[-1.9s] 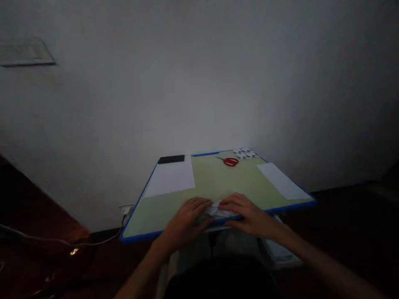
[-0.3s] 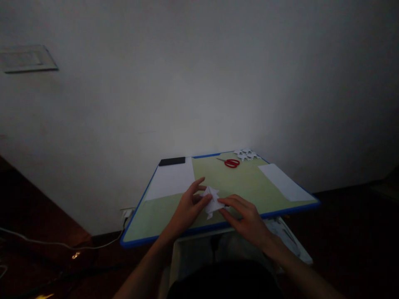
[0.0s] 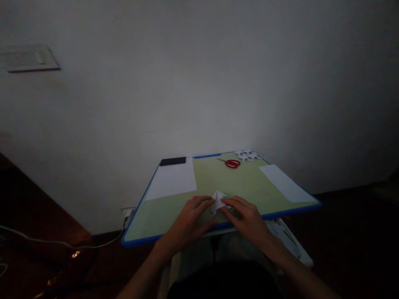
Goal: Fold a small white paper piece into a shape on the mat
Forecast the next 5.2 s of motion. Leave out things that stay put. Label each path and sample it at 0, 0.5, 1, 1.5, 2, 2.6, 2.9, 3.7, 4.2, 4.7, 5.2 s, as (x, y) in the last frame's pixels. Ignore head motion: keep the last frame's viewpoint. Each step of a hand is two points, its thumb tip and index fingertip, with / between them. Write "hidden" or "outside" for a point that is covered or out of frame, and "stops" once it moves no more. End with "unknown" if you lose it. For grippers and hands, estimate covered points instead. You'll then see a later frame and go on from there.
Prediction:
small folded white paper: (218, 202) (219, 204) (220, 202) (222, 207) (219, 212) (215, 210) (216, 213) (217, 217) (216, 217) (215, 219) (211, 200)
left hand: (215, 222)/(217, 201) (212, 208)/(217, 205) (217, 209)/(217, 208) (220, 212)/(220, 211) (219, 210)/(216, 211) (213, 203)/(213, 199) (213, 206)/(214, 204) (212, 221)/(217, 221) (212, 225)/(215, 227) (211, 223)/(219, 219) (210, 210)/(213, 198)
right hand: (224, 209)/(219, 201) (224, 211)/(223, 203) (219, 208)/(218, 204) (221, 205)/(222, 207) (219, 208)/(215, 203) (222, 207)/(211, 199) (223, 211)/(211, 204) (225, 223)/(217, 217) (223, 224)/(218, 224) (220, 222)/(215, 220) (215, 206)/(210, 199)

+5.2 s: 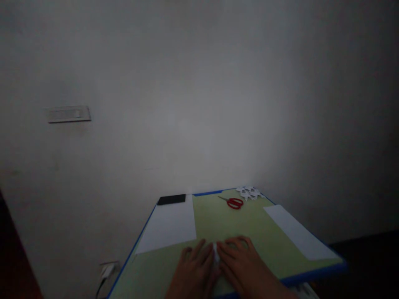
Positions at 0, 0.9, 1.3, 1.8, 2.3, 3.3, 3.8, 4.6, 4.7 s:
small folded white paper: (216, 253) (218, 224) (219, 225) (217, 219) (217, 217) (216, 215) (218, 214) stops
left hand: (215, 269)/(218, 250) (214, 220)/(219, 222) (213, 225)/(215, 221) (214, 223)/(214, 220) unknown
right hand: (221, 263)/(214, 252) (224, 222)/(220, 223) (220, 226)/(220, 220) (217, 218)/(218, 218) (218, 215)/(218, 220) (217, 210)/(219, 217) (218, 209)/(220, 215) stops

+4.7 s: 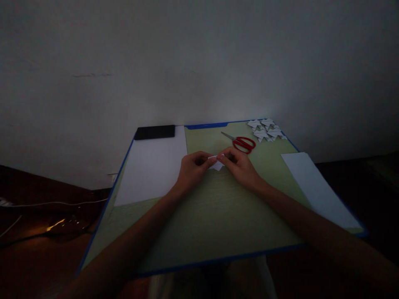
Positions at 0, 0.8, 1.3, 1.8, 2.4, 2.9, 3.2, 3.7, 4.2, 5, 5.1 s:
small folded white paper: (216, 162) (216, 162) (215, 162) (213, 162) (210, 154) (213, 163) (212, 165) (213, 167) stops
left hand: (218, 159)/(215, 160) (217, 158)/(213, 157) (217, 157)/(213, 157) (215, 158)/(211, 159) (213, 160)/(209, 148) (208, 165)/(210, 160) (208, 165)/(210, 161) (208, 163)/(211, 164) (206, 168)/(211, 169) (209, 166)/(212, 168) (209, 166)/(212, 167)
right hand: (217, 156)/(220, 160) (216, 155)/(218, 158) (216, 155)/(218, 157) (215, 156)/(217, 159) (217, 160)/(212, 151) (217, 164)/(212, 158) (218, 164)/(213, 161) (217, 164)/(214, 164) (219, 167)/(217, 170) stops

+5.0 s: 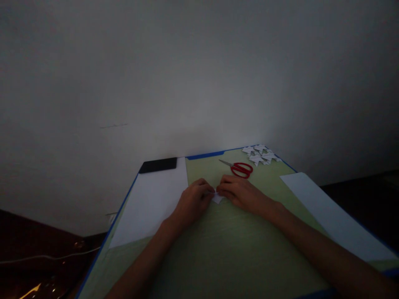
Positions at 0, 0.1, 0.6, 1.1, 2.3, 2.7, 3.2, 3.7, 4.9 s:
small folded white paper: (217, 197) (218, 197) (216, 195) (217, 195) (212, 174) (214, 175) (214, 174) (215, 172) (218, 171)
left hand: (211, 194)/(215, 196) (211, 194)/(215, 195) (210, 191)/(214, 191) (211, 190)/(211, 192) (210, 176)/(211, 168) (212, 175)/(212, 172) (213, 174)/(214, 176) (212, 172)/(210, 177) (217, 173)/(215, 172)
right hand: (221, 192)/(218, 196) (221, 192)/(218, 195) (220, 189)/(216, 189) (220, 188)/(218, 190) (212, 175)/(212, 173) (214, 173)/(216, 174) (214, 173)/(215, 174) (217, 174)/(215, 169) (217, 176)/(212, 164)

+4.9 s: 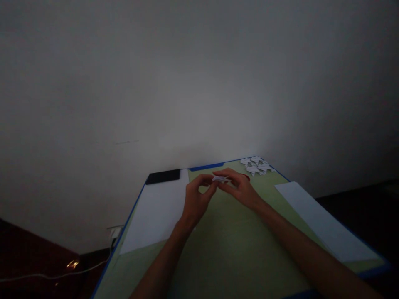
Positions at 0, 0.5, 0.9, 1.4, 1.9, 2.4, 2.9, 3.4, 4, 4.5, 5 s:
right hand: (218, 184)/(213, 174) (219, 183)/(216, 180) (220, 184)/(217, 181) (219, 184)/(216, 182) (220, 185)/(216, 183) (219, 185)/(216, 183) (220, 185)/(216, 182) (219, 184)/(218, 180) (219, 185)/(218, 182) (218, 186)/(217, 174) (217, 186)/(218, 184)

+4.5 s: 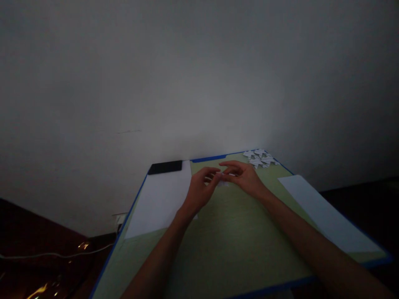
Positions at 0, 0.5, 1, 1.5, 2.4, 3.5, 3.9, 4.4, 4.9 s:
right hand: (220, 177)/(219, 166) (219, 177)/(220, 175) (220, 176)/(219, 177) (221, 176)/(220, 176) (222, 176)/(222, 178) (220, 174)/(220, 172) (222, 175)/(222, 177) (219, 178)/(218, 173) (222, 176)/(224, 174)

